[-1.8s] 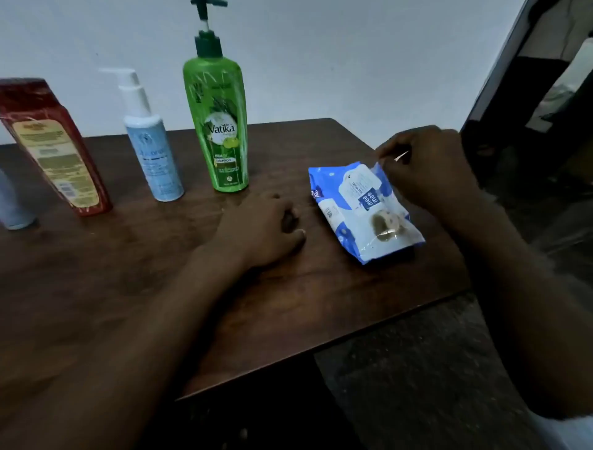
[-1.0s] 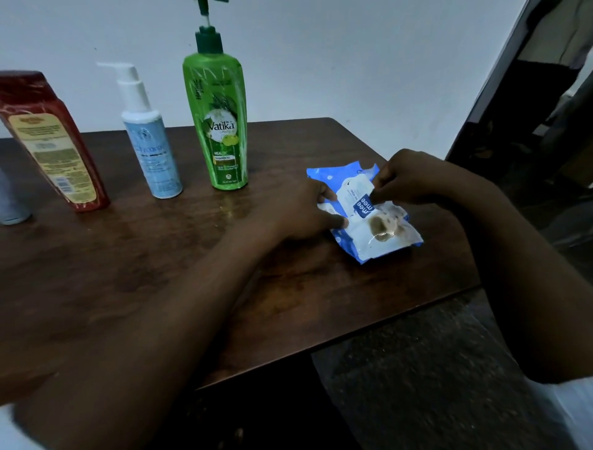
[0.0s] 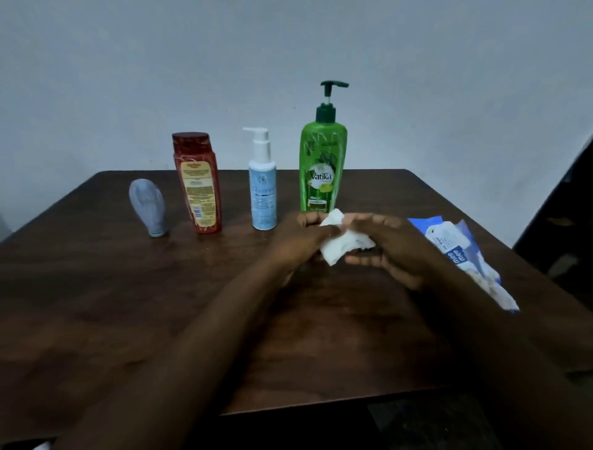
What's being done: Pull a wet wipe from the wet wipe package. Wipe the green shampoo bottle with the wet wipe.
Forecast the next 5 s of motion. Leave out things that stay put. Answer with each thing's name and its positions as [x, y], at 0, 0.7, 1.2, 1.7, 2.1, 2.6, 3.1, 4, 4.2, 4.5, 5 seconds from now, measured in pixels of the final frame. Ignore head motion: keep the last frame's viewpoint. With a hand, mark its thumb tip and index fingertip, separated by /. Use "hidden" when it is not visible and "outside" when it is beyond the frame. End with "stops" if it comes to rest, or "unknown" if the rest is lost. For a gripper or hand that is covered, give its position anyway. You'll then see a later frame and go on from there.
white wet wipe: [341, 238] [319, 246] [342, 216] [340, 143] [286, 177] [291, 197] [298, 196] [287, 171] [275, 219] [277, 175] [274, 194]
green shampoo pump bottle: [322, 166] [322, 169] [319, 171] [293, 215] [289, 219] [289, 220] [291, 220] [299, 219] [298, 220] [301, 221] [304, 221]
left hand: [340, 231]/[340, 226] [335, 120]/[313, 103] [329, 117]/[328, 116] [288, 136]/[291, 152] [276, 144]/[285, 155] [260, 149]/[284, 144] [268, 149]/[289, 142] [268, 149]/[295, 145] [265, 148]/[298, 146] [271, 149]/[306, 153] [269, 144]/[307, 153]
right hand: [350, 221]/[341, 222] [322, 245]/[319, 233] [344, 208]/[337, 203] [340, 141]/[336, 128] [291, 188]/[294, 166] [304, 195]/[296, 183] [310, 188]/[303, 177] [301, 161]/[296, 153] [290, 217]/[280, 206] [293, 176]/[284, 165] [290, 193]/[278, 181]

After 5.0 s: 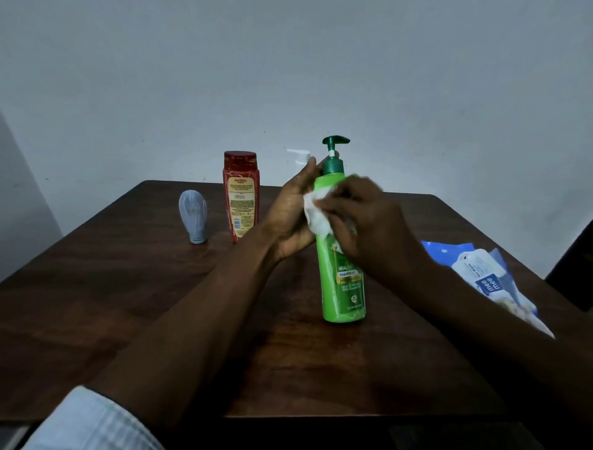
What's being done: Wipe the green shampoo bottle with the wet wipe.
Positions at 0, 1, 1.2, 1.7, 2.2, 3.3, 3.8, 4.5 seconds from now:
white wet wipe: [318, 212] [326, 216] [322, 284] [325, 259] [331, 242] [341, 215] [353, 296] [343, 215]
left hand: [315, 166]/[350, 176] [325, 170]/[357, 185] [318, 172]/[353, 178] [319, 171]/[355, 181] [322, 170]/[355, 175] [313, 174]/[341, 170] [313, 175]/[334, 167] [307, 174]/[329, 165]
right hand: [333, 212]/[322, 200] [342, 216]/[331, 204] [337, 286]/[321, 274] [345, 265]/[327, 250] [346, 240]/[331, 229] [359, 208]/[346, 199] [370, 298]/[356, 283] [360, 212]/[349, 202]

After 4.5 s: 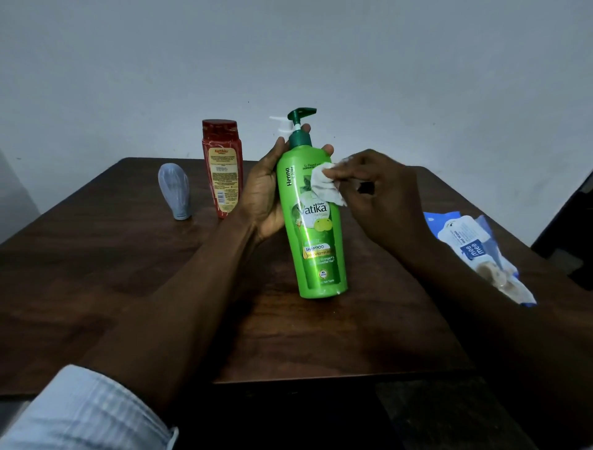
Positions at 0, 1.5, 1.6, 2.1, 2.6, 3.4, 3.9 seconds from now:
white wet wipe: [327, 184] [303, 301] [313, 299] [314, 302] [340, 284] [287, 215] [290, 180]
green shampoo pump bottle: [312, 212] [309, 223] [308, 222] [310, 227] [312, 224] stops
left hand: [289, 141]/[312, 132] [290, 149]/[324, 157] [289, 150]/[322, 154] [287, 153]/[320, 164] [284, 149]/[320, 161] [285, 145]/[316, 150] [293, 143]/[327, 153]
right hand: [345, 180]/[332, 169] [309, 304]/[298, 299] [322, 305]/[313, 296] [322, 304]/[309, 301] [337, 282]/[328, 268] [301, 223]/[288, 211] [300, 183]/[290, 172]

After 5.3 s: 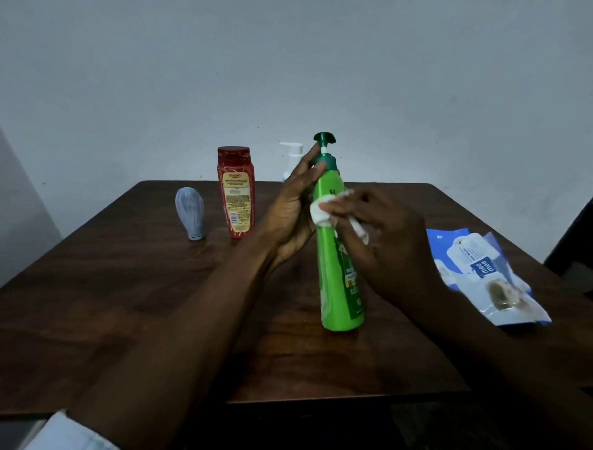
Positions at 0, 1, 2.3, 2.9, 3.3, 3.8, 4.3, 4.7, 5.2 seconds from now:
white wet wipe: [331, 211] [352, 193] [363, 194] [325, 220] [349, 196] [331, 223] [323, 215] [359, 278] [343, 248]
green shampoo pump bottle: [335, 241] [345, 239] [356, 245] [353, 247] [358, 249] [356, 250] [346, 229] [348, 226] [351, 226]
left hand: [327, 170]/[327, 150] [347, 162]/[344, 149] [355, 166]/[341, 170] [348, 167]/[332, 173] [347, 171]/[332, 174] [346, 172]/[331, 177] [339, 158]/[321, 163] [344, 159]/[323, 164] [348, 159]/[328, 163]
right hand: [340, 215]/[329, 201] [359, 197]/[350, 188] [360, 192]/[355, 181] [332, 231]/[321, 218] [352, 196]/[344, 185] [336, 234]/[324, 221] [333, 216]/[324, 206] [368, 285]/[349, 273] [351, 252]/[342, 243]

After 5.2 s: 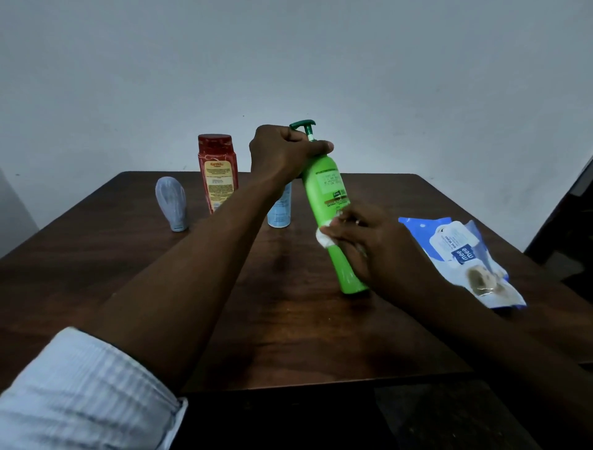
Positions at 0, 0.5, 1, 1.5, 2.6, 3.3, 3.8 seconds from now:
white wet wipe: [326, 236] [340, 233] [345, 277] [366, 278] [370, 259] [343, 205] [365, 216]
green shampoo pump bottle: [335, 214] [344, 212] [342, 212] [336, 213] [325, 220] [323, 221] [330, 221]
left hand: [331, 146]/[312, 150] [352, 144]/[328, 144] [349, 145]/[326, 144] [338, 145]/[317, 145] [312, 151]/[303, 149] [309, 151]/[299, 148] [324, 149]/[313, 146]
right hand: [334, 240]/[324, 231] [342, 227]/[335, 222] [351, 279]/[338, 274] [371, 279]/[360, 269] [366, 249]/[361, 241] [339, 202]/[336, 193] [357, 207]/[353, 198]

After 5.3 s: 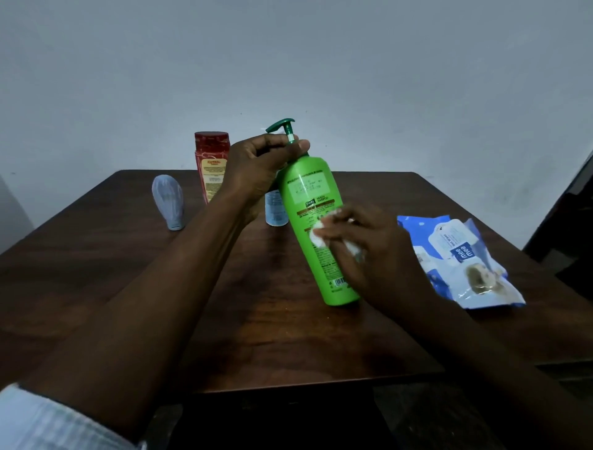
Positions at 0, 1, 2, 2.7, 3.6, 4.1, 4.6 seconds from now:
white wet wipe: [326, 236] [343, 249] [350, 196] [366, 191] [354, 204] [363, 198] [365, 209]
green shampoo pump bottle: [319, 221] [319, 222] [328, 224] [328, 239] [308, 251] [303, 260] [303, 266]
left hand: [304, 149]/[299, 146] [300, 148]/[302, 141] [313, 146]/[313, 136] [312, 152]/[328, 127] [304, 152]/[317, 141] [296, 154]/[319, 140] [298, 159]/[324, 143]
right hand: [333, 238]/[321, 227] [345, 252]/[337, 240] [347, 194]/[345, 183] [354, 164]/[343, 156] [345, 185]/[338, 171] [353, 194]/[342, 169] [356, 196]/[352, 169]

